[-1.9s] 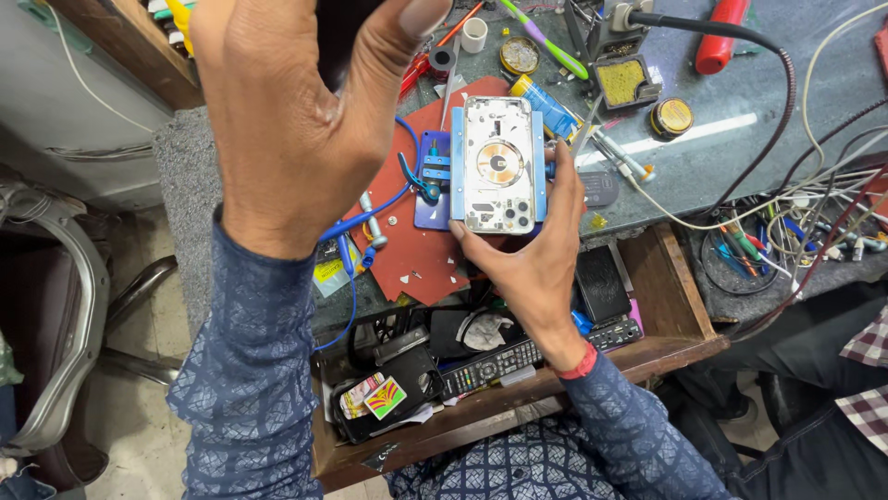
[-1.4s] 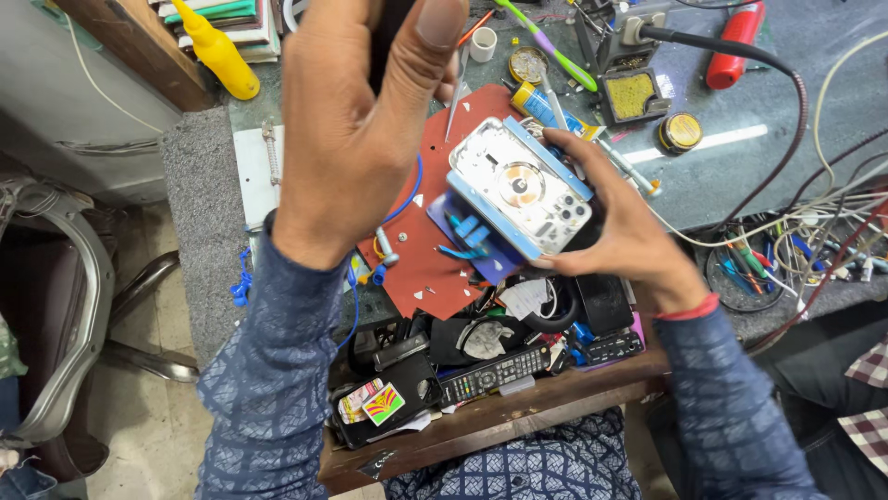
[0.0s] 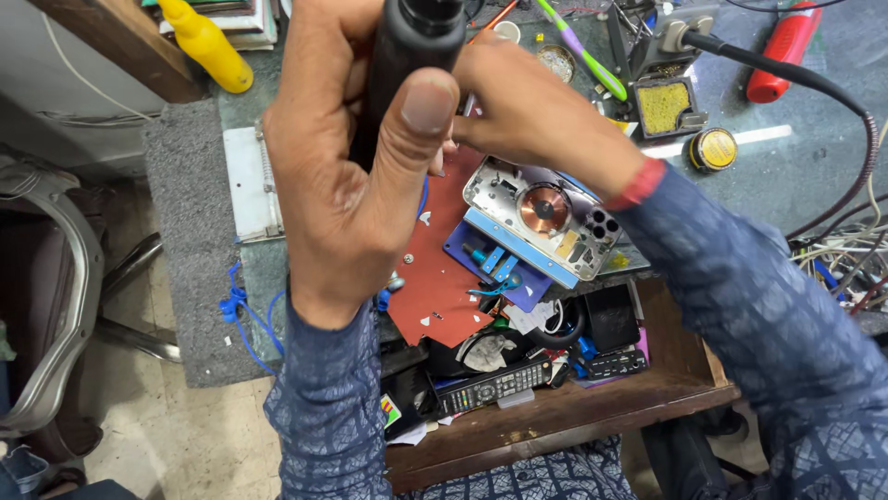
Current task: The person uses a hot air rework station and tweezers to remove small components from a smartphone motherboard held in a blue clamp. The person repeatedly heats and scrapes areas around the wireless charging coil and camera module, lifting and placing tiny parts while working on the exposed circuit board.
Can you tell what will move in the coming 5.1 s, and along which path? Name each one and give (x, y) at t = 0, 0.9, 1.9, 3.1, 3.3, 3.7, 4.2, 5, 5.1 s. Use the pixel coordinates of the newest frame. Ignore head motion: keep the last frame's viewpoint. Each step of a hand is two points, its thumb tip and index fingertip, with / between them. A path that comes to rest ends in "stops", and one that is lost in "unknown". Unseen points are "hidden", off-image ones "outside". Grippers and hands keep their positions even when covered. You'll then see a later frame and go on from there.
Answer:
black hot air gun handle: (412, 62) (457, 66) (461, 71) (463, 72) (462, 70) (466, 68) (469, 74) stops
thin metal scraping tool: hidden hidden (503, 206) (504, 204) (521, 188) (530, 189) (528, 195) (519, 200) (510, 205)
left hand: (425, 113)/(413, 63) (441, 129)/(460, 48) (450, 117)/(461, 60) (461, 132)/(457, 46) (463, 131)/(458, 41) (479, 137)/(453, 43) (483, 142)/(448, 50) (487, 142)/(453, 53) (486, 140)/(455, 54)
right hand: (435, 126)/(435, 104) (605, 124)/(612, 128) (536, 236)/(521, 204) (530, 226)/(522, 199) (542, 210)/(537, 182) (542, 203)/(534, 180) (536, 207)/(529, 185) (521, 217)/(524, 195) (519, 223)/(521, 199)

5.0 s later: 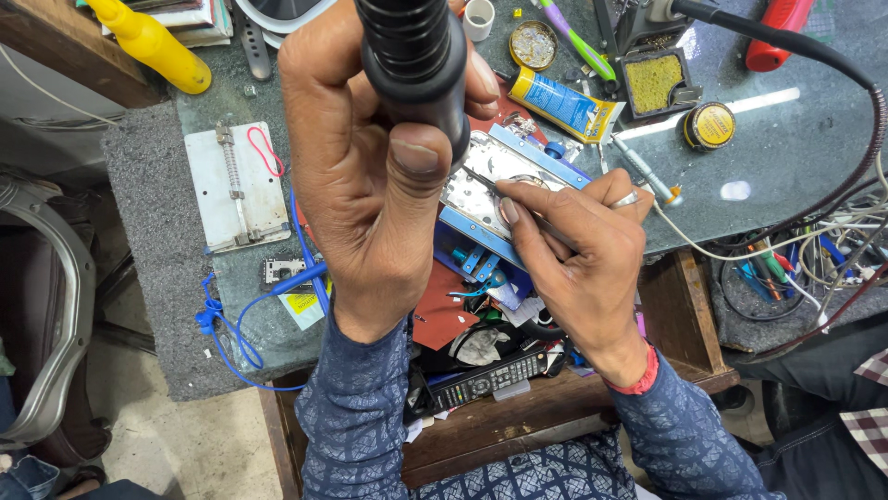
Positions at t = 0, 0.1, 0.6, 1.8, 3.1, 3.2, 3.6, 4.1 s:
black hot air gun handle: (416, 76) (417, 77) (415, 79) (439, 77) (433, 79) (432, 78) (428, 77) (487, 53)
thin metal scraping tool: (499, 193) (490, 199) (498, 185) (490, 203) (488, 204) (487, 205) (489, 218) (557, 199)
left hand: (432, 152)/(399, 46) (431, 150)/(402, 47) (431, 149)/(400, 49) (439, 147)/(424, 57) (442, 142)/(415, 59) (441, 142)/(415, 60) (437, 138)/(414, 57) outside/(501, 25)
right hand: (503, 211)/(505, 188) (501, 218)/(502, 193) (503, 208)/(505, 181) (505, 222)/(500, 201) (504, 226)/(498, 205) (503, 225)/(500, 205) (504, 232)/(502, 209) (523, 189)/(526, 166)

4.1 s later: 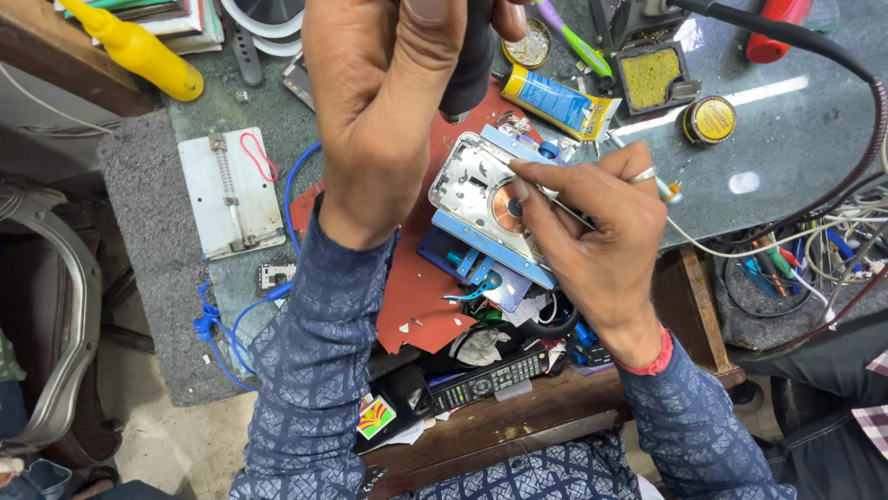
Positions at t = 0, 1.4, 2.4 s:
black hot air gun handle: (469, 56) (340, 99) (247, 132)
thin metal scraping tool: (552, 199) (609, 224) (572, 262)
left hand: outside/(485, 26) (380, 175)/(326, 123) (297, 184)/(211, 128)
right hand: (518, 189)/(520, 166) (566, 204)/(568, 186) (537, 251)/(527, 228)

